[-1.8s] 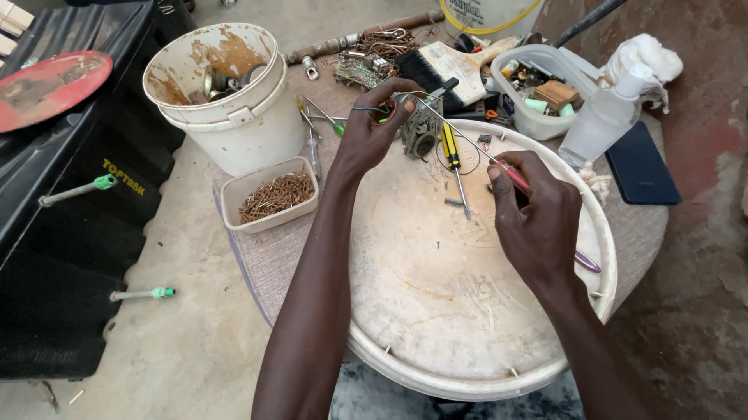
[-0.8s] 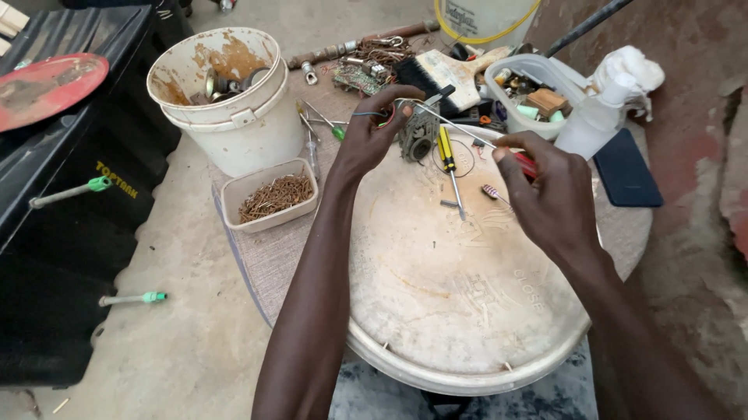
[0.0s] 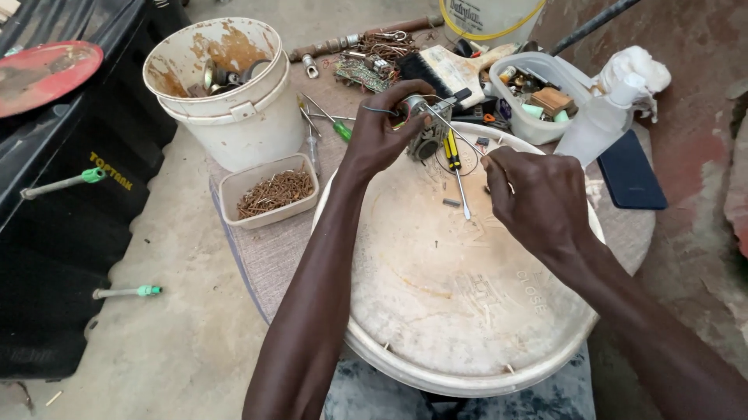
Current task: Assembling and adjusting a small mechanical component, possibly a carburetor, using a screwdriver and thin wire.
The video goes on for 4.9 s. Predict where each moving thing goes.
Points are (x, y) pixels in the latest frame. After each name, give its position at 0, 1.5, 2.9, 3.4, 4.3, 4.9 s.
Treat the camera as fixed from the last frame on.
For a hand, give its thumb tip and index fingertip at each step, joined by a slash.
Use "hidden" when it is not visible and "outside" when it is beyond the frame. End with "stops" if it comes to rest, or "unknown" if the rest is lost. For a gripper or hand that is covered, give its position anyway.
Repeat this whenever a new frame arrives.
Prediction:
grey metal cassette mechanism with flywheel: (425, 126) (414, 125) (475, 118) (473, 118) stops
red-handled screwdriver: (473, 148) (527, 183) hidden hidden hidden hidden
left hand: (431, 116)/(431, 89) (405, 103)/(396, 82) (435, 35)/(461, 74) (425, 30)/(457, 76) (419, 38)/(455, 83) (420, 37)/(454, 83)
right hand: (487, 161)/(493, 179) (544, 202)/(550, 194) (495, 107)/(472, 116) (492, 112)/(468, 109) (489, 107)/(465, 118) (485, 112)/(466, 129)

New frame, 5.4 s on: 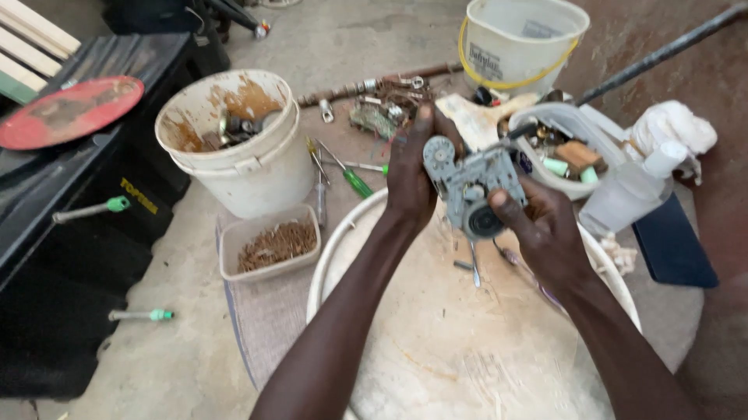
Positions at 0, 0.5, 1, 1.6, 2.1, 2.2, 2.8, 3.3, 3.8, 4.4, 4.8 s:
grey metal cassette mechanism with flywheel: (476, 190) (468, 184) (419, 177) (417, 175) (435, 171) (435, 172) (439, 170) (430, 165) (399, 169) (416, 249) (416, 253)
thin black rubber belt loop: (465, 211) (465, 211) (465, 211) (465, 211) hidden hidden hidden (463, 219) (473, 216) (482, 217) hidden
left hand: (424, 109)/(462, 143) (421, 129)/(465, 143) (373, 134)/(411, 143) (370, 131)/(411, 143) (390, 127)/(428, 126) (392, 129)/(432, 126) (391, 128)/(433, 122) (382, 126)/(425, 125) (354, 140)/(380, 139) (401, 193)/(399, 200) (406, 203)/(397, 214)
right hand: (492, 181)/(477, 198) (482, 195)/(467, 166) (498, 293)/(494, 287) (466, 237)/(475, 256) (460, 245)/(465, 240) (455, 246)/(464, 245) (457, 244)/(456, 239) (462, 242)/(457, 244) (512, 208)/(504, 205) (492, 234)/(503, 232) (555, 198)/(557, 200)

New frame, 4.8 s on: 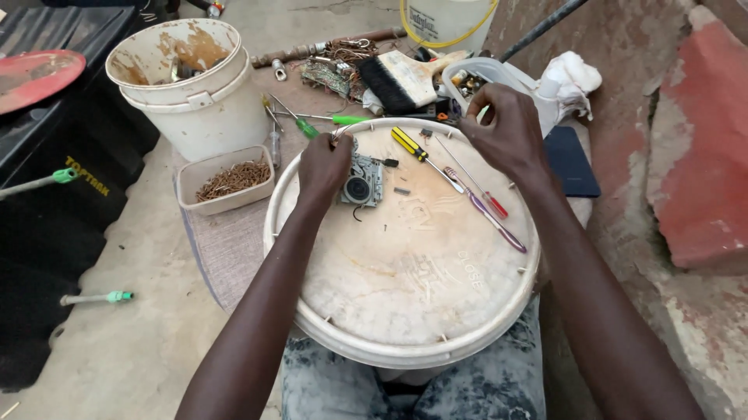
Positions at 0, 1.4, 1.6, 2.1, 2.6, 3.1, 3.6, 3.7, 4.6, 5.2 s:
grey metal cassette mechanism with flywheel: (362, 178) (349, 169) stops
thin black rubber belt loop: hidden (436, 190) (450, 202) (418, 218) (425, 261) (445, 256) (436, 217) (432, 201) (434, 174) (425, 170)
small white cotton wad: hidden (553, 162) (518, 165) (432, 204) (447, 220) (471, 237) (473, 199) (468, 179) (461, 156) (459, 170)
left hand: (352, 135)/(347, 152) (439, 175)/(446, 175) (454, 189)/(462, 191) (425, 205)/(419, 235) (415, 230)/(409, 254) (437, 223)/(427, 251) (413, 204)/(417, 147) (430, 190)/(442, 162) (426, 160)/(433, 152) (413, 144)/(422, 136)
right hand: (470, 120)/(472, 120) (555, 163)/(543, 150) (526, 163)/(511, 148) (441, 203)/(431, 181) (438, 219)/(433, 222) (455, 235)/(459, 249) (465, 202)/(458, 202) (459, 185)/(457, 181) (456, 157)/(448, 154) (452, 173)/(447, 168)

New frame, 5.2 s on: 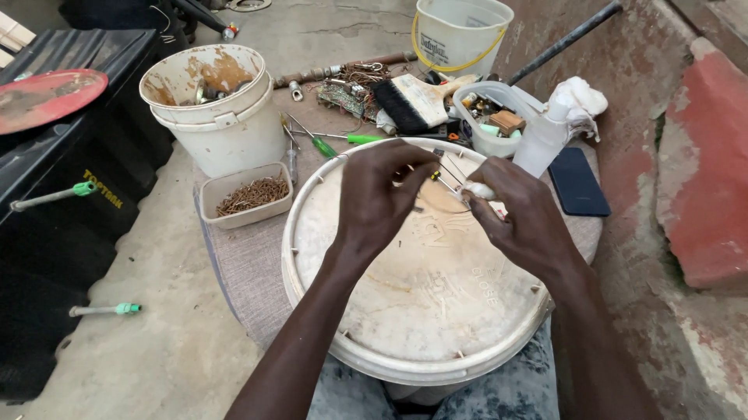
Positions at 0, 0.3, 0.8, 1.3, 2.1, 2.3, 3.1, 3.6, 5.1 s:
thin black rubber belt loop: (445, 191) (458, 208) (445, 178) (453, 183) (450, 181) (452, 200) (458, 185) (461, 205) (410, 174)
small white cotton wad: (477, 191) (482, 184) (484, 191) (484, 184) (488, 185) (484, 184) (491, 188) (491, 187) (540, 186)
left hand: (434, 166)/(443, 159) (431, 191)/(430, 145) (414, 161)/(422, 156) (433, 163)/(441, 154) (422, 169)/(430, 161) (450, 183)/(457, 155) (443, 172)/(453, 162) (462, 187)/(473, 182) (404, 144)/(409, 144)
right hand: (470, 193)/(465, 189) (475, 186)/(469, 180) (478, 193)/(474, 189) (475, 185)/(471, 182) (478, 189)/(476, 185) (475, 187)/(472, 181) (484, 190)/(480, 188) (482, 190)/(480, 185) (421, 148)/(419, 144)

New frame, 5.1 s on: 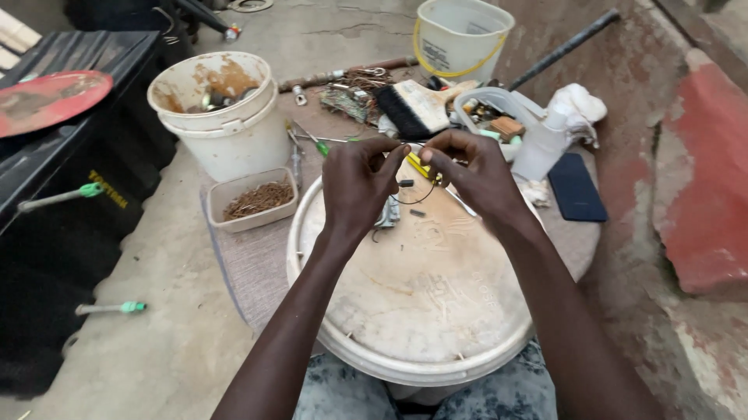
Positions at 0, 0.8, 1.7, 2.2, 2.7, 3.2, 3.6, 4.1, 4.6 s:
grey metal cassette mechanism with flywheel: (389, 210) (381, 205) (388, 142) (391, 90) (417, 93) (428, 93) (432, 91) (437, 91) (441, 92)
thin black rubber belt loop: (411, 178) (410, 162) (427, 123) (429, 87) (428, 95) (432, 103) (433, 99) (440, 98) (444, 98)
left hand: (406, 149)/(411, 150) (376, 189)/(362, 185) (378, 120)/(376, 118) (382, 79)/(388, 75) (401, 85)/(406, 59) (417, 107)/(423, 59) (427, 118)/(426, 53) (425, 121)/(429, 56) (428, 126)/(433, 59)
right hand: (421, 153)/(420, 149) (422, 138)/(420, 140) (447, 99)/(438, 103) (444, 62)/(437, 67) (440, 65)/(439, 65) (438, 69)/(433, 69) (446, 60)/(441, 60) (454, 48)/(457, 48) (454, 50)/(460, 53)

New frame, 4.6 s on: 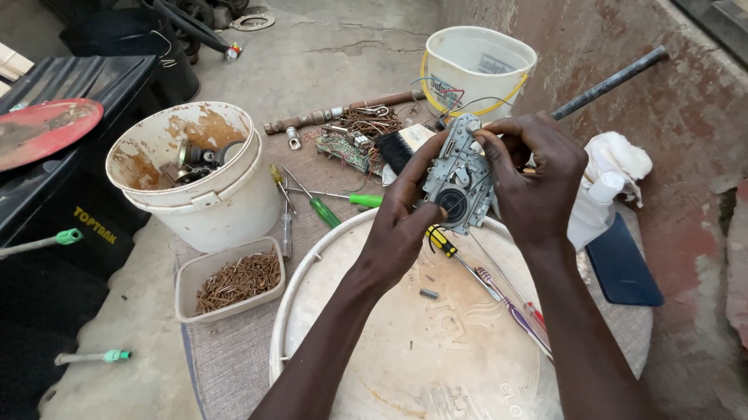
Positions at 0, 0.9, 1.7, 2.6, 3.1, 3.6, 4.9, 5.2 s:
grey metal cassette mechanism with flywheel: (460, 177) (457, 171) (455, 175) (464, 168) (457, 160) (457, 167) (454, 172) (451, 179)
thin black rubber belt loop: (463, 181) (458, 175) (456, 183) (465, 177) (470, 170) (479, 177) (456, 179) (451, 185)
left hand: (442, 217)/(448, 129) (447, 216)/(438, 127) (454, 195)/(442, 127) (466, 214)/(439, 123) (473, 208)/(451, 128) (482, 213)/(448, 135) (439, 212)/(433, 144) (429, 216)/(435, 148)
right hand: (477, 123)/(484, 127) (476, 123)/(486, 129) (461, 139)/(470, 141) (483, 124)/(489, 129) (475, 132)/(474, 143) (470, 150)/(458, 145) (476, 127)/(482, 129) (469, 138)/(474, 134)

